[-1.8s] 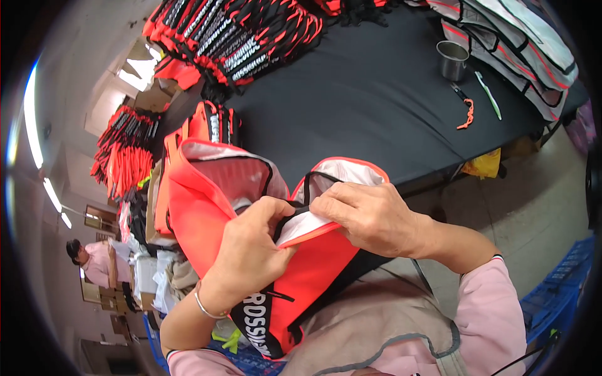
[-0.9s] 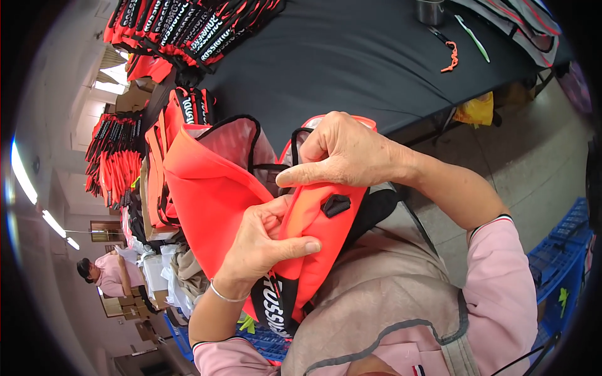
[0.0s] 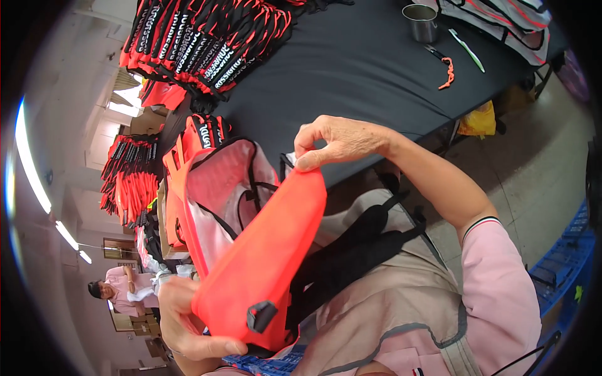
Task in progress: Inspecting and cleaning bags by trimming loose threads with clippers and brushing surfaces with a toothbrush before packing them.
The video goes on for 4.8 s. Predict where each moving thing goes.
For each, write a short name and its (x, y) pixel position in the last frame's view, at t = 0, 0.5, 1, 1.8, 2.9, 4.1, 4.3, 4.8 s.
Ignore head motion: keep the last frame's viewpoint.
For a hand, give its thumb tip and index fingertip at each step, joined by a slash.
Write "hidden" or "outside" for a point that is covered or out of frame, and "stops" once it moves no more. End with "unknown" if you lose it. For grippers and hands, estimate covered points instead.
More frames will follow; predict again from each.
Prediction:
neon orange Rossignol backpack: (254, 249) (276, 262) (307, 236) (329, 224) (338, 226) (292, 269) (271, 290) (274, 305)
left hand: (231, 332)/(230, 306) (262, 221)/(271, 204) (344, 193)/(351, 191) (361, 206)/(365, 193) (366, 184)/(367, 182) (205, 269)/(201, 241) (209, 298)/(193, 263) (242, 304)/(233, 290)
right hand: (301, 168)/(307, 168) (261, 198)/(291, 200) (369, 176)/(392, 191) (385, 217)/(386, 203) (401, 204)/(402, 198) (289, 242)/(280, 235) (254, 253)/(250, 244) (268, 288)/(258, 279)

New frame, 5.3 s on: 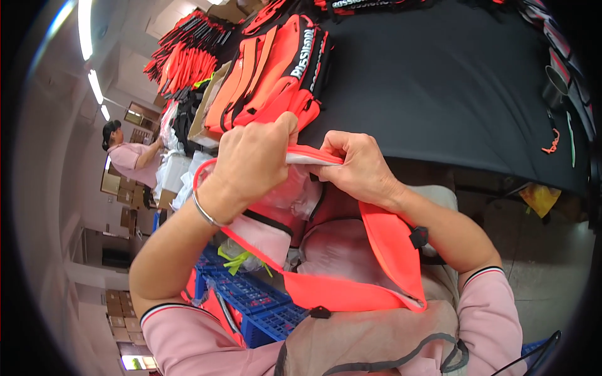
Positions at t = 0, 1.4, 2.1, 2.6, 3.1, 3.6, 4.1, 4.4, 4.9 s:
neon orange Rossignol backpack: (315, 230) (381, 227) (419, 214) (424, 221) (435, 209) (429, 216) (428, 219) (428, 219) (426, 214)
left hand: (284, 154)/(283, 141) (415, 191)/(434, 162) (490, 146)/(466, 148) (495, 138)/(471, 138) (447, 137)/(445, 118) (436, 130)/(430, 118) (430, 119)/(423, 114) (430, 115)/(420, 118) (424, 112)/(416, 118)
right hand: (313, 170)/(322, 163) (419, 138)/(427, 139) (449, 228)/(449, 218) (435, 254)/(436, 243) (450, 238)/(447, 217) (456, 265)/(451, 237) (466, 286)/(460, 234) (452, 278)/(456, 238) (446, 291)/(437, 231)

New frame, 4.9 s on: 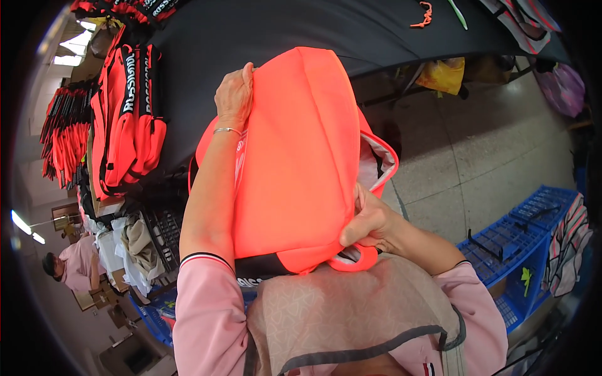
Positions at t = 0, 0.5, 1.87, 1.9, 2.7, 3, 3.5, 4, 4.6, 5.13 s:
neon orange Rossignol backpack: (292, 164) (292, 161) (285, 180) (282, 183) (296, 66) (279, 58) (255, 17) (220, 53) (229, 101) (250, 99)
left hand: (250, 64)/(251, 74) (249, 70)/(252, 77) (200, 158)/(191, 170) (193, 158)/(184, 171) (297, 34)/outside (312, 144)/(346, 96) (286, 128)/(283, 67) (308, 161)/(300, 146) (276, 242)/(297, 232) (232, 202)/(240, 178)
right hand: (341, 245)/(301, 180) (365, 124)/(328, 126) (315, 23)/(305, 32) (318, 19)/(307, 27) (404, 41)/(394, 44) (390, 56)/(393, 61) outside (186, 188)/(178, 183) (244, 36)/(240, 32) (301, 31)/(305, 20)

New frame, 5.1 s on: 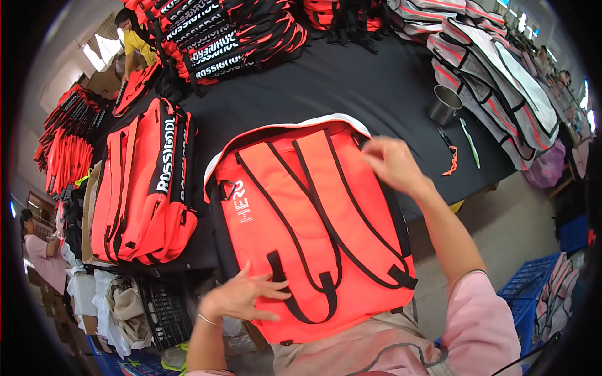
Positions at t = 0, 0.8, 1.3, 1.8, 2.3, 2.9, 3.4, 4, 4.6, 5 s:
neon orange Rossignol backpack: (310, 226) (321, 250) (317, 270) (343, 270) (344, 260) (322, 240) (311, 261) (314, 298) (333, 267) (331, 258)
left hand: (277, 316)/(286, 295) (303, 235)/(326, 220) (327, 297)/(336, 287) (357, 291)/(355, 272) (346, 280)/(343, 245) (225, 166)/(213, 151) (243, 193)/(231, 172) (284, 284)/(283, 292) (267, 266)/(286, 247) (294, 264)/(288, 239)
right hand: (364, 168)/(365, 154) (373, 218)/(365, 200) (357, 290)/(369, 288) (335, 238)/(344, 230) (333, 186)/(335, 191) (399, 118)/(408, 122) (274, 197)/(259, 188) (312, 310)/(334, 303) (257, 194)/(286, 184) (317, 254)/(326, 227)

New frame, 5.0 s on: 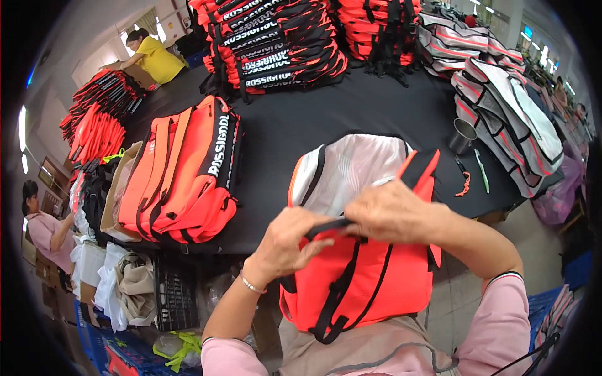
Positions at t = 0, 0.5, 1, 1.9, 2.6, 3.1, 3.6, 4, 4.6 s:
left hand: (331, 244)/(330, 220) (328, 297)/(326, 272) (357, 231)/(342, 211) (290, 172)/(297, 166) (262, 189)/(249, 192) (307, 177)/(314, 133) (367, 160)/(367, 150) (369, 169)/(376, 159) (388, 175)/(393, 169)
right hand: (351, 236)/(360, 214) (336, 198)/(340, 188) (353, 214)/(345, 194) (337, 154)/(341, 153) (375, 179)/(378, 167) (400, 200)/(383, 182) (387, 173)/(390, 164) (392, 208)/(386, 186) (415, 174)/(419, 173)

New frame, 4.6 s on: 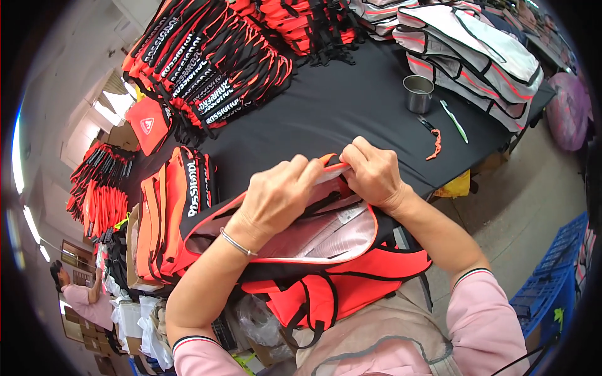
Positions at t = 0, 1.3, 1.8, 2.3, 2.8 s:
neon orange Rossignol backpack: (315, 249) (317, 256) (316, 258) (313, 247) (303, 235)
left hand: (312, 178)/(312, 171) (290, 203)/(311, 179) (294, 206)/(306, 191) (246, 205)/(257, 190) (209, 215)/(214, 189)
right hand: (349, 164)/(350, 162) (344, 195)/(335, 177) (343, 199)/(337, 186) (364, 171)/(361, 159) (371, 145)/(358, 126)

